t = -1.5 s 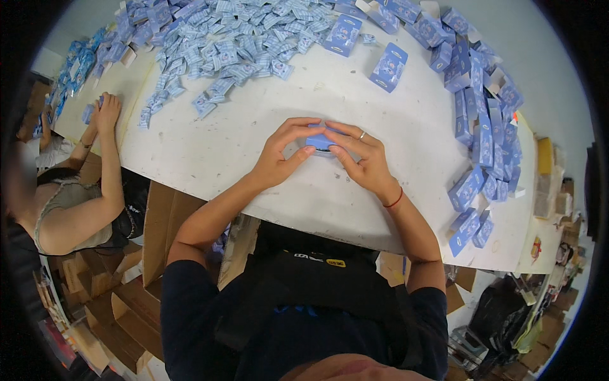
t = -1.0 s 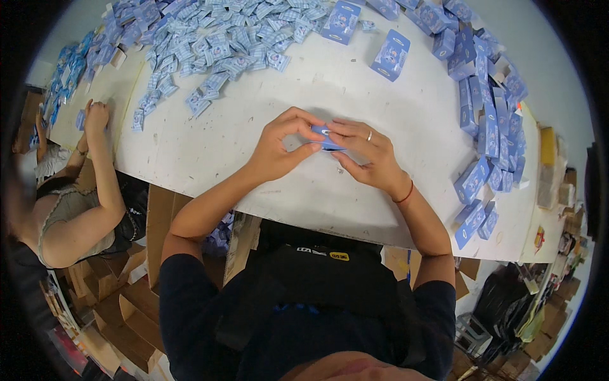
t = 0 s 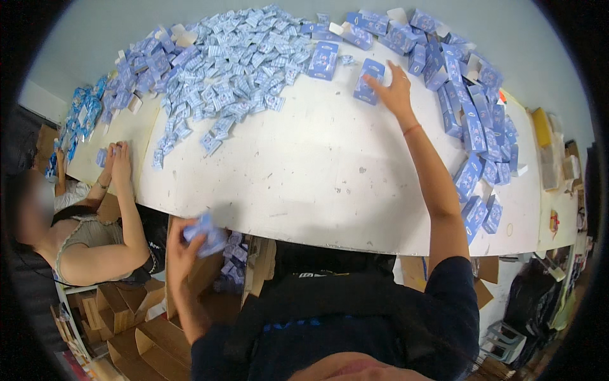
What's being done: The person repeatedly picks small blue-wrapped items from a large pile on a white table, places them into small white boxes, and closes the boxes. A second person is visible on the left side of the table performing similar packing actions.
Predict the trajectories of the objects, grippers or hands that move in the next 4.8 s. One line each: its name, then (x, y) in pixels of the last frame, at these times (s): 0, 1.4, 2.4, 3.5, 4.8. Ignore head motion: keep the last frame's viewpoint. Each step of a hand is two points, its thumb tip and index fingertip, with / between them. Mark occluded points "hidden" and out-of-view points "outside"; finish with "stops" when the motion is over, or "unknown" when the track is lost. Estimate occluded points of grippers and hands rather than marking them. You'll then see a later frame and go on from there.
small blue carton: (369, 81) (278, 166) (303, 160) (297, 161) (314, 159)
bunch of light blue sachets: hidden (325, 145) (301, 151) (299, 158) (321, 164)
left hand: (204, 237)/(197, 223) (291, 189)/(263, 157) (326, 164)/(301, 152) (316, 164)/(310, 149) (313, 165)/(318, 155)
right hand: (368, 79)/(390, 63) (322, 169)/(323, 116) (295, 154)/(298, 144) (290, 170)/(294, 159) (323, 179)/(325, 166)

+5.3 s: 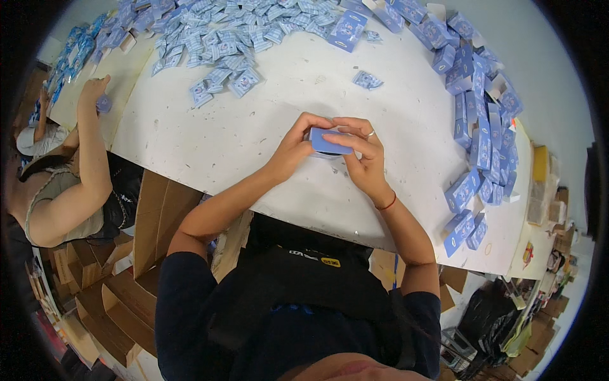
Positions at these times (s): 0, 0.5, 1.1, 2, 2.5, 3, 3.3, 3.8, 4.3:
small blue carton: (329, 142) (326, 143) (320, 140) (327, 144) (270, 159) hidden hidden hidden hidden
small blue carton: (346, 30) (346, 30) (346, 30) (346, 30) (346, 30) (340, 37) (308, 67) (283, 89) (297, 95)
light blue sachet: (367, 80) (367, 80) (367, 80) (367, 80) (367, 80) (367, 80) (367, 80) (372, 85) (376, 90)
bunch of light blue sachets: hidden hidden hidden hidden hidden hidden hidden (316, 20) (377, 90)
left hand: (318, 141)/(326, 126) (316, 153)/(326, 127) (318, 152)/(323, 121) (322, 164)/(325, 129) (265, 171)/(253, 139) (257, 124)/(258, 109) (330, 72)/(301, 60) (303, 109)/(282, 79) (305, 111)/(294, 91)
right hand: (340, 147)/(326, 136) (328, 155)/(323, 136) (328, 148)/(324, 132) (331, 162)/(334, 149) (340, 118)/(345, 100) (327, 49)/(363, 32) (291, 119)/(310, 78) (314, 28)/(323, 12) (377, 95)/(375, 78)

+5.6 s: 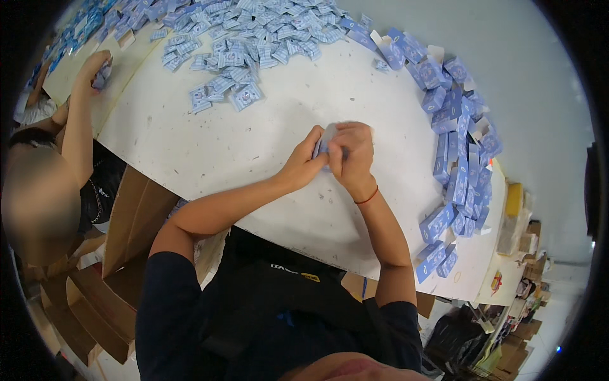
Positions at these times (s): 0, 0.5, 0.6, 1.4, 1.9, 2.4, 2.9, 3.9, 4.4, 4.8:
small blue carton: (324, 148) (332, 147) (334, 158) (339, 171) (335, 174) (338, 175) (327, 171) hidden hidden hidden
small blue carton: (436, 223) (436, 223) (436, 223) (436, 223) (436, 223) (436, 223) (436, 223) (209, 142) (261, 127) (258, 122)
bunch of light blue sachets: (331, 145) (331, 153) (333, 158) (339, 170) hidden hidden hidden hidden hidden hidden
bunch of light blue sachets: hidden hidden hidden hidden hidden hidden (250, 84) (211, 79) (319, 88) (316, 95)
left hand: (327, 150)/(327, 142) (337, 153)/(334, 144) (335, 159)/(332, 147) (326, 166)/(340, 159) (325, 171)/(340, 161) (320, 186)/(327, 177) (306, 177)/(311, 164) (210, 150)/(192, 128) (272, 143)/(257, 101) (278, 145)/(254, 97)
right hand: (335, 136)/(337, 136) (336, 166)/(331, 162) (344, 169)/(338, 162) (348, 179)/(341, 167) (340, 186)/(339, 170) (341, 191)/(337, 172) (364, 192)/(372, 178) (212, 96)/(219, 69) (297, 105)/(330, 72) (308, 121)/(335, 85)

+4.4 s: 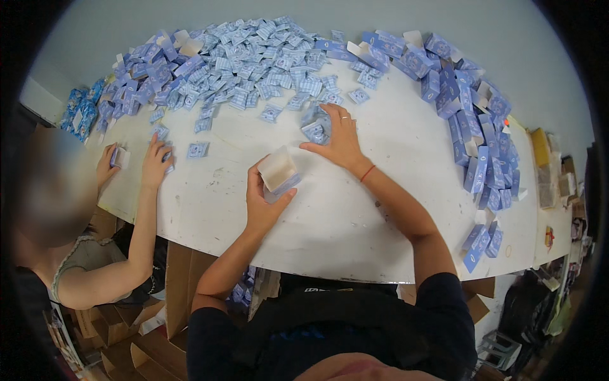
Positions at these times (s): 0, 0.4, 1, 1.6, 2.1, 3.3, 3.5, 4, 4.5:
small blue carton: (280, 175) (276, 172) (276, 173) (318, 179) (327, 190) (346, 187) (343, 189) (352, 193) (343, 194)
bunch of light blue sachets: (317, 126) (317, 133) (318, 130) (345, 192) (328, 207) (351, 202) (343, 203) (357, 205) hidden
left hand: (293, 191)/(267, 158) (299, 191)/(262, 155) (298, 188)/(260, 152) (336, 194)/(314, 176) (339, 205)/(330, 187) (338, 184)/(342, 176) (338, 188)/(341, 180) (350, 192)/(350, 186) (346, 209)/(354, 188)
right hand: (304, 146)/(322, 104) (319, 158)/(331, 114) (315, 132)/(311, 115) (329, 187)/(339, 173) (336, 186)/(334, 180) (363, 205)/(355, 200) (359, 201)/(345, 193) (372, 199)/(364, 182) (361, 214)/(355, 198)

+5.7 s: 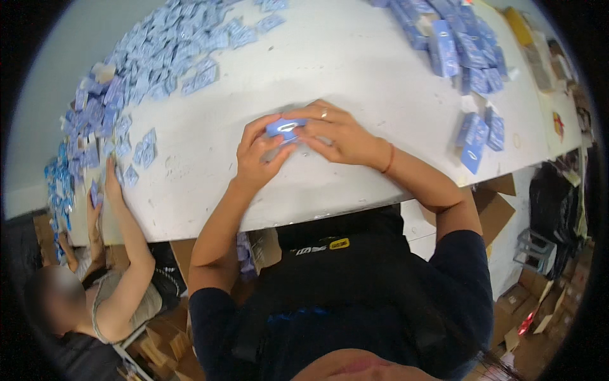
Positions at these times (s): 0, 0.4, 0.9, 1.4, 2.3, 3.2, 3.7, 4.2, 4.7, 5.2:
small blue carton: (286, 129) (198, 239) hidden hidden hidden hidden hidden hidden hidden hidden
small blue carton: (442, 50) (439, 40) (310, 77) (199, 127) (172, 129) (258, 109) (249, 118) (259, 115) (263, 115) (267, 119)
bunch of light blue sachets: hidden hidden (187, 89) (187, 89) (188, 91) (228, 120) (237, 121) (245, 123) (257, 119) (257, 122)
left hand: (293, 144)/(281, 142) (196, 244)/(186, 243) (355, 256)/(346, 228) (213, 120)/(203, 109) (189, 127)/(174, 121) (274, 113)/(257, 97) (281, 118)/(265, 97) (282, 124)/(262, 102) (253, 107)/(250, 106) (254, 122)/(254, 119)
right hand: (304, 141)/(301, 134) (425, 55)/(449, 41) (326, 84)/(305, 63) (223, 77)/(223, 74) (195, 100)/(192, 85) (239, 112)/(227, 101) (230, 123)/(214, 99) (272, 125)/(243, 112) (280, 123)/(259, 87) (273, 120)/(257, 102)

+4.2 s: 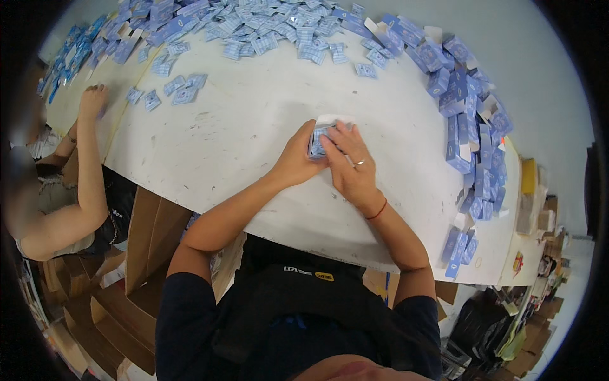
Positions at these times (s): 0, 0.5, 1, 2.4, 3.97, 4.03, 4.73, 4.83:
small blue carton: (324, 141) (329, 144) (326, 148) (318, 153) (192, 233) (200, 245) hidden hidden
small blue carton: (459, 146) (459, 146) (459, 146) (459, 146) (462, 141) (463, 147) (435, 146) (435, 145)
bunch of light blue sachets: (320, 142) (334, 147) (329, 149) hidden hidden hidden hidden hidden
left hand: (332, 159)/(327, 130) (327, 132)/(322, 128) (316, 143)/(317, 140) (309, 147)/(313, 138) (171, 211)/(179, 200) (169, 193)/(180, 181) (429, 153)/(437, 119) (428, 153)/(431, 127)
right hand: (329, 156)/(326, 132) (342, 161)/(350, 124) (331, 152)/(327, 129) (330, 155)/(329, 140) (451, 152)/(471, 155) (453, 151)/(473, 154) (402, 190)/(398, 182) (426, 175)/(421, 173)

